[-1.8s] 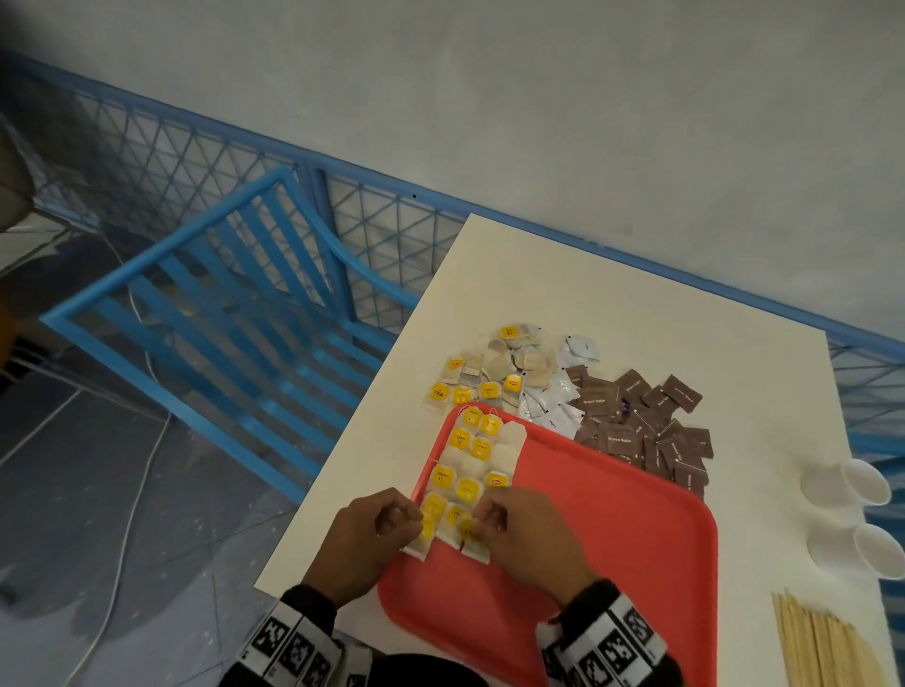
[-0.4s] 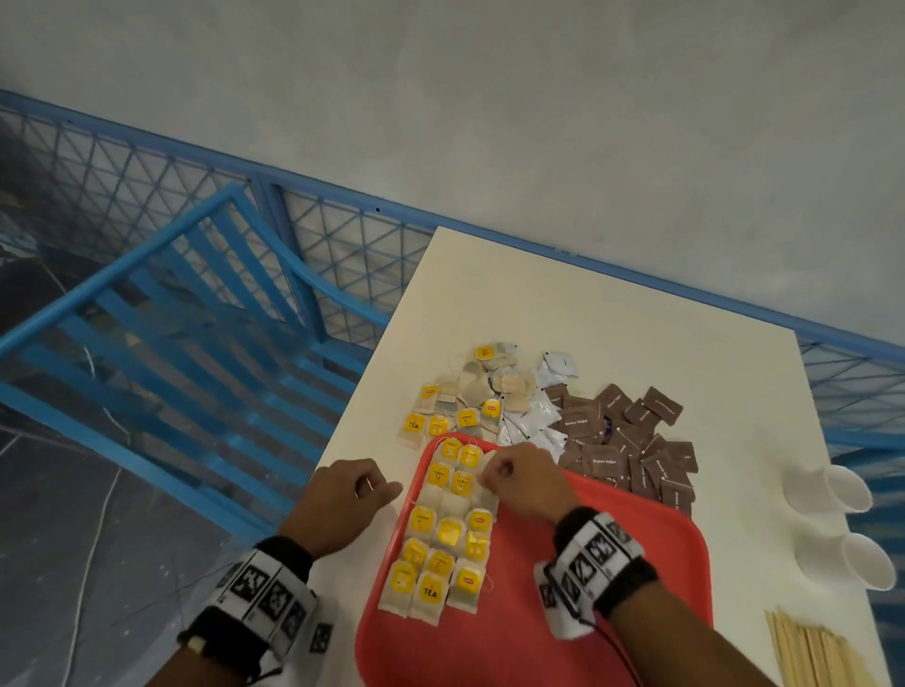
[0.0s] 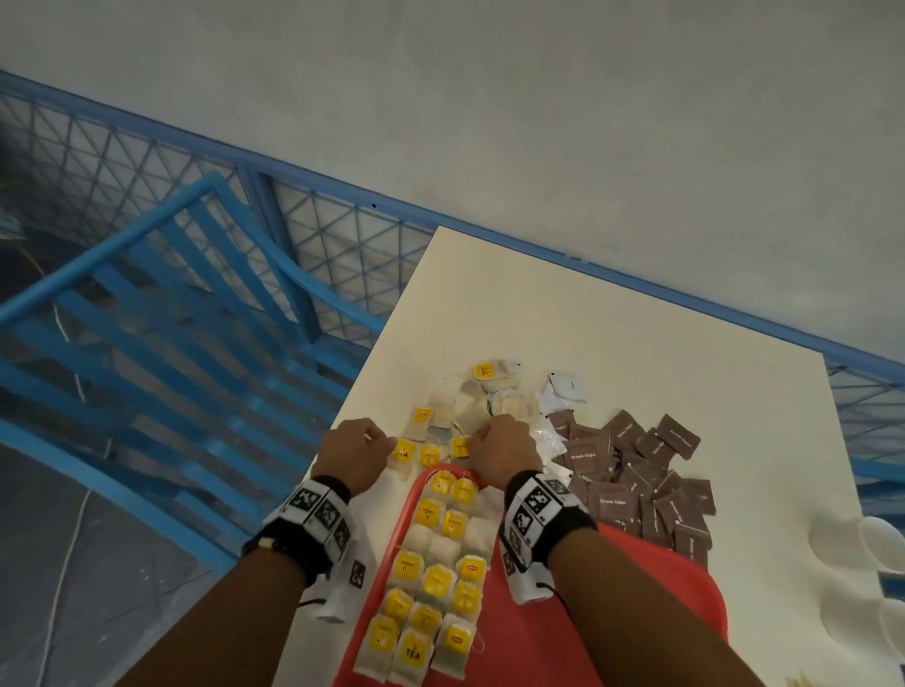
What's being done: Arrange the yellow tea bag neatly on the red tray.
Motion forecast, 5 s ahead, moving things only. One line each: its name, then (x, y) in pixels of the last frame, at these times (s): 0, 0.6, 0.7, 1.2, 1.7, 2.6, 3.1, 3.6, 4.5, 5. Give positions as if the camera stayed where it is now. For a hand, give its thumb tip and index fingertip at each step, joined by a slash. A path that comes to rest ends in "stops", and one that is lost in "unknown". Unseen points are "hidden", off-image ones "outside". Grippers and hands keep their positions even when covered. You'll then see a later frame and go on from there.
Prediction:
bunch of yellow-tagged tea bags: (444, 414) (467, 421) (466, 419) (457, 421) (500, 437) (502, 625) (504, 628) (400, 664) (463, 610) (428, 624)
tea bag with yellow TEA tag: hidden hidden hidden hidden hidden outside outside (522, 649) (521, 610) (499, 660)
left hand: (395, 436)/(383, 450) (450, 440)/(437, 409) (446, 434)/(439, 411) (434, 415)/(438, 409) (491, 444)/(507, 434) (560, 668)/(556, 611) (543, 588)/(558, 602) (445, 643)/(435, 654) (523, 611)/(536, 637) (496, 649)/(496, 674)
right hand: (469, 444)/(479, 451) (479, 450)/(481, 445) (479, 448)/(476, 431) (474, 438)/(474, 414) (540, 429)/(528, 422) (639, 578)/(610, 584) (538, 609)/(529, 627) (535, 639)/(553, 639) (523, 626)/(514, 627) (510, 636)/(512, 625)

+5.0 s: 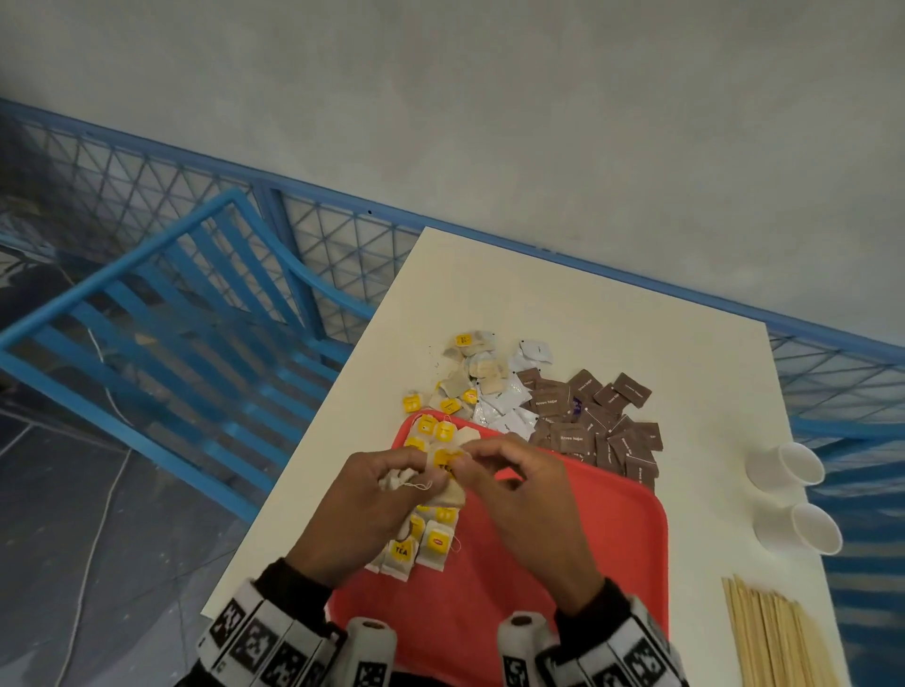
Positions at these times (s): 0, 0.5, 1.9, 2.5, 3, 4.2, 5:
bunch of yellow-tagged tea bags: (403, 480) (344, 517) (336, 520) (349, 572) (331, 551) (307, 556) (266, 582)
tea bag with yellow TEA tag: (445, 475) (442, 549) (420, 569) stops
plain beige tea bag: hidden hidden hidden (405, 493) (387, 508) (382, 526) (354, 621)
left hand: (444, 471)/(445, 489) (378, 503)/(383, 516) (334, 440)/(373, 501) (368, 490)/(395, 542) (379, 523)/(373, 539) (344, 525)/(360, 496) (304, 566)/(307, 562)
right hand: (455, 464)/(456, 455) (449, 544)/(457, 564) (365, 486)/(367, 459) (411, 481)/(410, 485) (398, 491)/(395, 516) (371, 518)/(392, 531) (360, 599)/(359, 601)

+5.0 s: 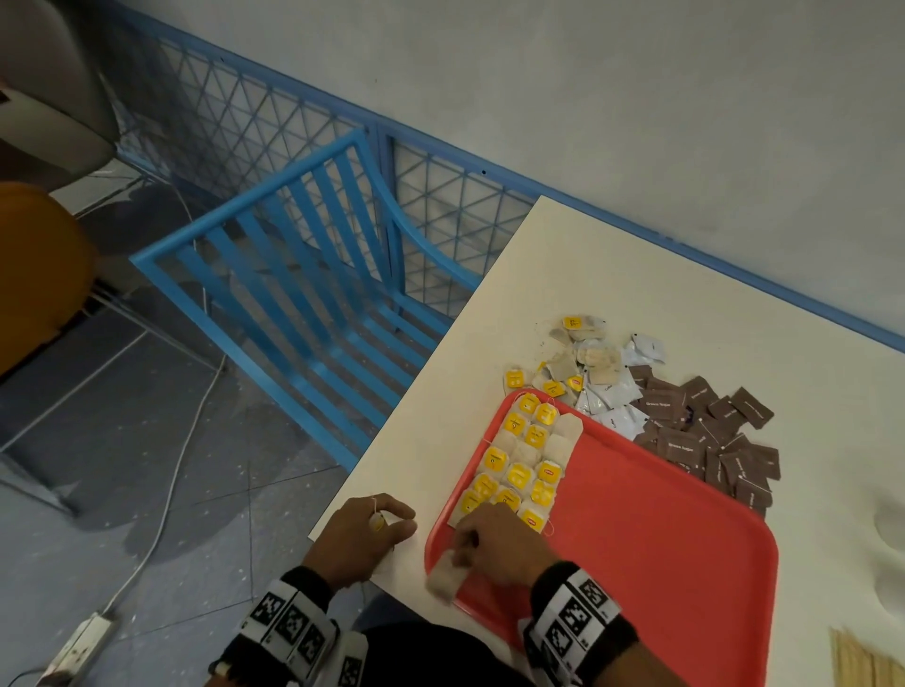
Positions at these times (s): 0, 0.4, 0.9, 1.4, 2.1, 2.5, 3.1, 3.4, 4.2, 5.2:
bunch of yellow-tagged tea bags: (378, 523) (389, 517) (399, 519) (457, 536) hidden hidden hidden hidden (446, 471) hidden
plain beige tea bag: (447, 575) (455, 542) stops
tea bag with yellow tag: hidden hidden (398, 499) (471, 511) (560, 454) (524, 497) (477, 556) (479, 555) (488, 563) (488, 563)
left hand: (413, 516)/(413, 512) (426, 514)/(422, 515) (392, 440)/(441, 488) (458, 432)/(507, 507) (547, 451)/(549, 447) (511, 505)/(502, 504) (453, 543)/(451, 540) (460, 557)/(457, 557) (428, 375)/(504, 408) (530, 462)/(526, 474)
right hand: (458, 558)/(456, 559) (465, 528)/(471, 524) (452, 546)/(452, 562) (472, 515)/(458, 480) (572, 448)/(574, 447) (523, 485)/(528, 495) (488, 551)/(482, 551) (501, 557)/(502, 557) (499, 486)/(507, 481) (599, 491)/(570, 470)

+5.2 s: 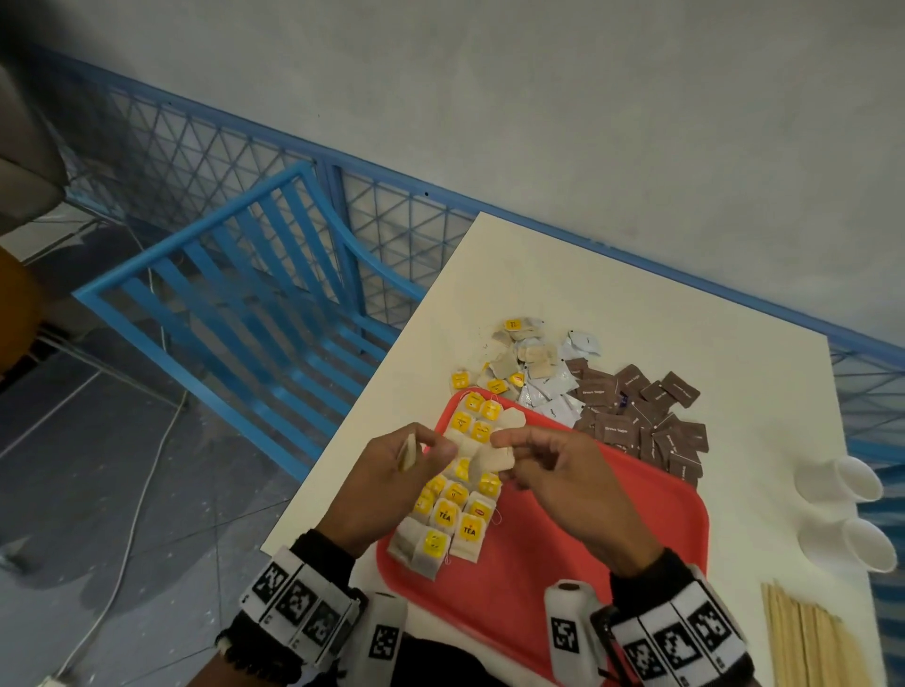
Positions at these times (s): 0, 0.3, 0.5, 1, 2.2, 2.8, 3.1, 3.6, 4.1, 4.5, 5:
tea bag with yellow and red tag: (492, 459) (476, 461) (469, 453) (471, 560) (458, 569) stops
tea bag with yellow and red tag: (409, 452) (435, 468) (423, 465) (369, 480) (435, 467) (445, 457) (447, 458) (445, 450) (449, 466) (503, 509) (502, 517)
left hand: (451, 443)/(450, 455) (488, 472)/(469, 492) (476, 467)/(468, 485) (404, 459)/(410, 483) (442, 454)/(449, 475) (440, 435)/(449, 441) (443, 434)/(447, 427) (452, 440)/(449, 442) (455, 483)/(445, 471) (464, 597)/(458, 599) (466, 601)/(454, 594)
right hand: (517, 464)/(489, 447) (486, 443)/(488, 454) (483, 444)/(485, 447) (472, 548)/(487, 564) (451, 464)/(455, 485) (453, 463)/(454, 428) (456, 467)/(446, 423) (455, 448)/(457, 420) (456, 457)/(459, 461) (506, 496)/(517, 504) (503, 507)/(511, 514)

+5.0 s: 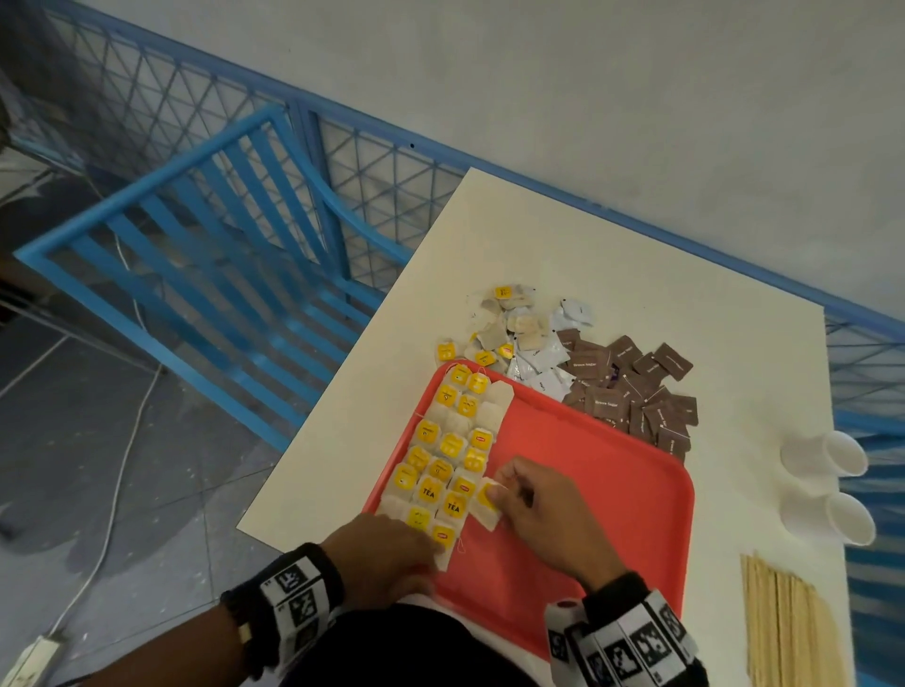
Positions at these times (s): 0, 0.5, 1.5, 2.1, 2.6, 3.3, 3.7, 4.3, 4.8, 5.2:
tea bag with yellow and red tag: (486, 503) (465, 410) (457, 371) stops
handful of yellow-tagged tea bags: (467, 347) (467, 347) (467, 347) (462, 346) (461, 323) (479, 280) (587, 211) (546, 426) (523, 430) (531, 439)
bunch of beige tea bags: (527, 329) (527, 329) (527, 329) (536, 322) (520, 330) (560, 296) (646, 302) (554, 429) (524, 429) (533, 430)
left hand: (449, 582)/(437, 571) (462, 425)/(447, 443) (455, 373)/(455, 377) (456, 351)/(456, 341) (455, 327)/(447, 321) (486, 272)/(491, 271) (598, 201)/(604, 203) (550, 365)/(593, 405) (539, 392)/(572, 411) (550, 395)/(569, 414)
right hand: (489, 488)/(496, 495) (469, 403)/(472, 404) (500, 347)/(500, 353) (540, 324)/(540, 319) (514, 321)/(515, 317) (564, 288)/(571, 289) (654, 296)/(656, 273) (544, 430)/(565, 409) (539, 468)/(518, 444) (571, 406)/(562, 407)

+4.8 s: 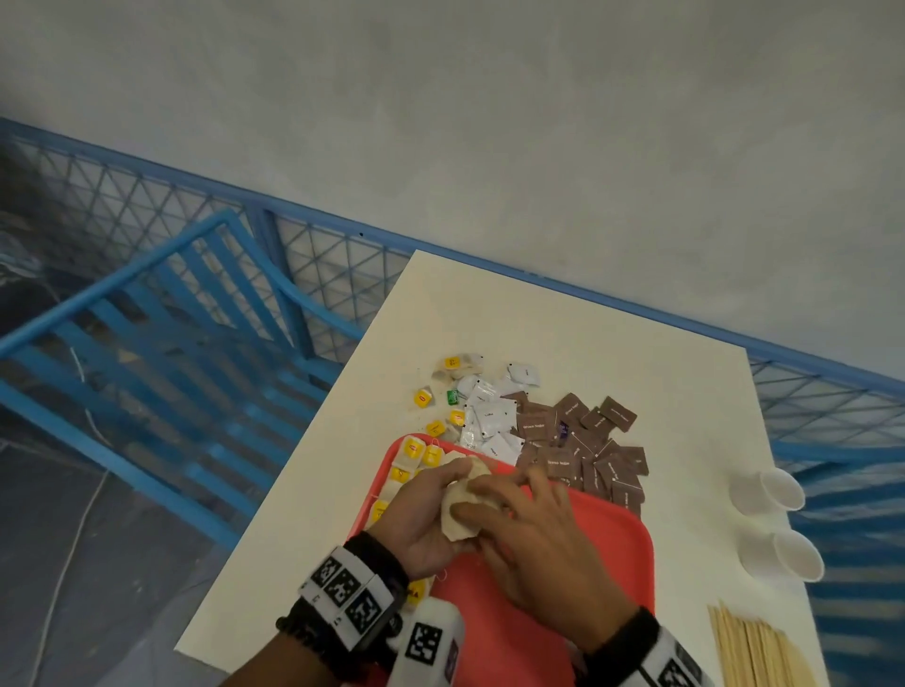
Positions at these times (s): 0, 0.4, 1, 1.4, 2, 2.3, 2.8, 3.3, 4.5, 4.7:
handful of yellow-tagged tea bags: (460, 506) (466, 515) (477, 514) (482, 517) (443, 538) (445, 552) (423, 500) (470, 418) (402, 435) (398, 430)
bunch of beige tea bags: (464, 503) (470, 503) (481, 500) (493, 501) (453, 533) (447, 547) (423, 500) (472, 419) (402, 435) (399, 429)
tea bag with string and yellow tag: hidden (485, 475) (503, 468) (526, 458) (527, 474) (533, 456) (550, 459) (538, 430) (457, 457) (449, 451)
left hand: (475, 464)/(505, 481) (483, 467)/(508, 483) (520, 490)/(512, 480) (521, 521)/(522, 495) (480, 535)/(484, 531) (463, 484)/(497, 543) (468, 466)/(470, 470) (531, 423)/(528, 437) (445, 426)/(448, 446) (445, 423)/(447, 436)
right hand: (478, 544)/(455, 520) (496, 478)/(487, 480) (521, 465)/(511, 469) (539, 449)/(530, 452) (535, 456)/(533, 469) (545, 434)/(541, 444) (560, 453)/(552, 452) (531, 452)/(542, 400) (466, 450)/(471, 436) (454, 436)/(478, 417)

